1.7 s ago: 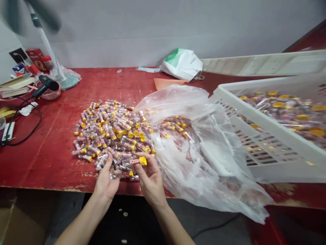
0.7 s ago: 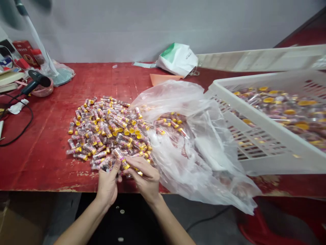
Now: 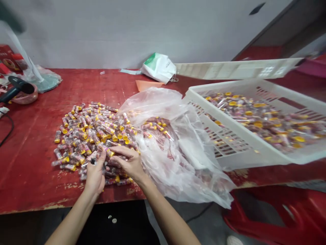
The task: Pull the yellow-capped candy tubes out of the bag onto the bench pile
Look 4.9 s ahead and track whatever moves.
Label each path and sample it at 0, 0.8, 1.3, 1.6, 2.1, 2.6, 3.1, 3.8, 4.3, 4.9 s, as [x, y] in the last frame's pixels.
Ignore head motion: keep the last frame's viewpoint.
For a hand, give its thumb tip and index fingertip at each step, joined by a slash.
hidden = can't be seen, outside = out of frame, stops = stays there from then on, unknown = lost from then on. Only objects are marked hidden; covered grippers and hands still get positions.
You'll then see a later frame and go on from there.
bunch of printed plastic sleeves: [95, 161] [101, 165] [92, 169] [103, 177] [95, 180] [100, 183] [101, 186] [97, 186] [101, 179] [98, 166]
yellow-capped candy tube: hidden hidden [152, 136] [131, 179] [123, 187] [121, 178] [127, 176] [112, 178] [114, 170] [127, 127]
left hand: [106, 152]/[103, 149] [106, 152]/[103, 150] [104, 159]/[100, 157] [108, 164]/[106, 165] [102, 166]/[99, 165] [105, 168]/[103, 166] [104, 170]/[104, 167] [107, 175]/[106, 173] [110, 167]/[108, 165] [102, 156]/[102, 149]
right hand: [112, 156]/[110, 148] [119, 153]/[114, 147] [152, 139]/[150, 136] [131, 173]/[128, 182] [117, 173]/[117, 171] [114, 173]/[115, 176] [124, 177]/[128, 168] [122, 186]/[118, 177] [121, 174]/[119, 168] [134, 135]/[129, 130]

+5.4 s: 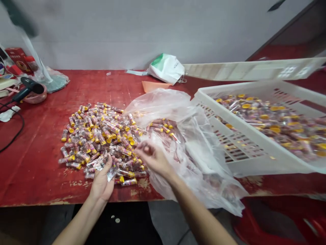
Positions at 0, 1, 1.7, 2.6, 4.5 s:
bunch of printed plastic sleeves: [107, 169] [104, 179] [105, 181] [112, 188] [104, 175]
yellow-capped candy tube: [142, 150] [128, 180] [125, 180] [125, 183] hidden
left hand: [112, 158]/[110, 157] [107, 164]/[104, 160] [107, 168]/[108, 164] [115, 174]/[119, 171] [111, 168]/[106, 158]
right hand: [134, 148]/[136, 149] [128, 182]/[124, 171] [132, 187]/[132, 178] [136, 190]/[133, 177] [154, 128]/[154, 125]

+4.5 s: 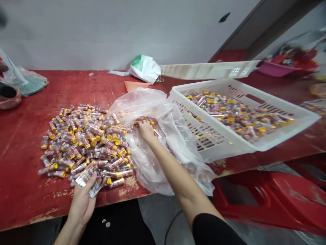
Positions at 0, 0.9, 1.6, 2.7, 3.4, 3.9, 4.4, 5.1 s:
bunch of printed plastic sleeves: [89, 181] [88, 182] [96, 184] [93, 187] [96, 186] [95, 192] [95, 183] [96, 177]
yellow-capped candy tube: hidden [114, 174] [117, 185] [126, 183] [119, 186] [109, 188] [110, 146] hidden
left hand: [96, 173]/[90, 163] [96, 169]/[89, 167] [99, 169]/[93, 167] [99, 172]/[93, 168] [106, 179]/[96, 167] [111, 193]/[100, 169] [95, 168]/[93, 160] [103, 166]/[99, 169]
right hand: [137, 127]/[137, 124] [99, 173]/[101, 169] [119, 190]/[114, 182] [126, 188]/[125, 180] [122, 193]/[119, 185] [120, 191]/[114, 184] [119, 151]/[114, 145] [129, 139]/[128, 138]

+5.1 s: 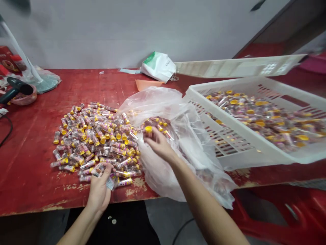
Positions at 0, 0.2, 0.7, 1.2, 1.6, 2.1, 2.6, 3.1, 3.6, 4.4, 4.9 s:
bunch of printed plastic sleeves: [105, 175] [107, 177] [98, 180] [102, 181] [99, 181] [99, 180] [102, 182] [105, 181] [99, 178] [108, 180] [98, 180]
yellow-capped candy tube: [148, 133] [125, 171] [123, 164] [131, 170] [134, 180] [136, 177] [120, 181] [118, 177] [124, 141] hidden hidden
yellow-capped candy tube: hidden hidden hidden hidden hidden hidden hidden hidden hidden [127, 169] [138, 163]
left hand: [113, 164]/[108, 167] [112, 164]/[110, 165] [108, 166]/[104, 166] [107, 166]/[105, 162] [107, 166]/[106, 164] [106, 168]/[107, 171] [112, 174]/[109, 167] [116, 176]/[110, 162] [103, 166]/[101, 158] [113, 166]/[111, 165] [104, 164]/[101, 164]
right hand: [139, 139]/[138, 138] [115, 171]/[119, 171] [117, 164]/[116, 161] [132, 175]/[134, 164] [136, 184]/[138, 175] [137, 181]/[139, 171] [129, 188]/[123, 176] [126, 182]/[125, 180] [136, 138]/[131, 135] [114, 171]/[118, 172] [134, 163]/[127, 159]

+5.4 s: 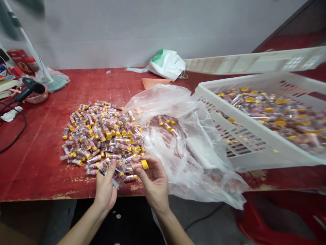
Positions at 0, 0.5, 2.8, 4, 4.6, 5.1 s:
bunch of printed plastic sleeves: [108, 172] [111, 175] [107, 162] [110, 170] stops
yellow-capped candy tube: hidden hidden hidden [131, 160] [132, 161] [137, 165]
left hand: [117, 160]/[113, 158] [114, 158]/[110, 160] [115, 151]/[113, 152] [116, 160]/[111, 155] stops
right hand: [137, 167]/[142, 159] [143, 166]/[143, 159] [170, 129]/[171, 126] [123, 158]/[123, 159] [120, 159]/[122, 158] unknown

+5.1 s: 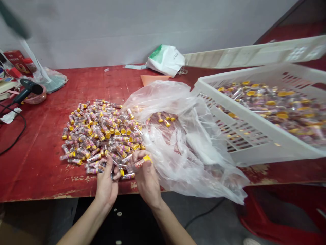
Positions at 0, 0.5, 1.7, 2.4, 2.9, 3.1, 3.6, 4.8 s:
bunch of printed plastic sleeves: [108, 169] [109, 171] [110, 170] [106, 163] [149, 188] [183, 222] [157, 212] [120, 168]
yellow-capped candy tube: [136, 163] [142, 167] [122, 160] hidden hidden hidden hidden hidden
yellow-capped candy tube: hidden hidden hidden hidden [193, 217] outside [206, 242] [141, 177]
left hand: [113, 157]/[110, 162] [116, 160]/[111, 165] [122, 164]/[120, 167] [117, 162]/[112, 150] [177, 212]/[168, 189] [199, 214]/[198, 218] [165, 204]/[152, 203] [126, 158]/[117, 162]

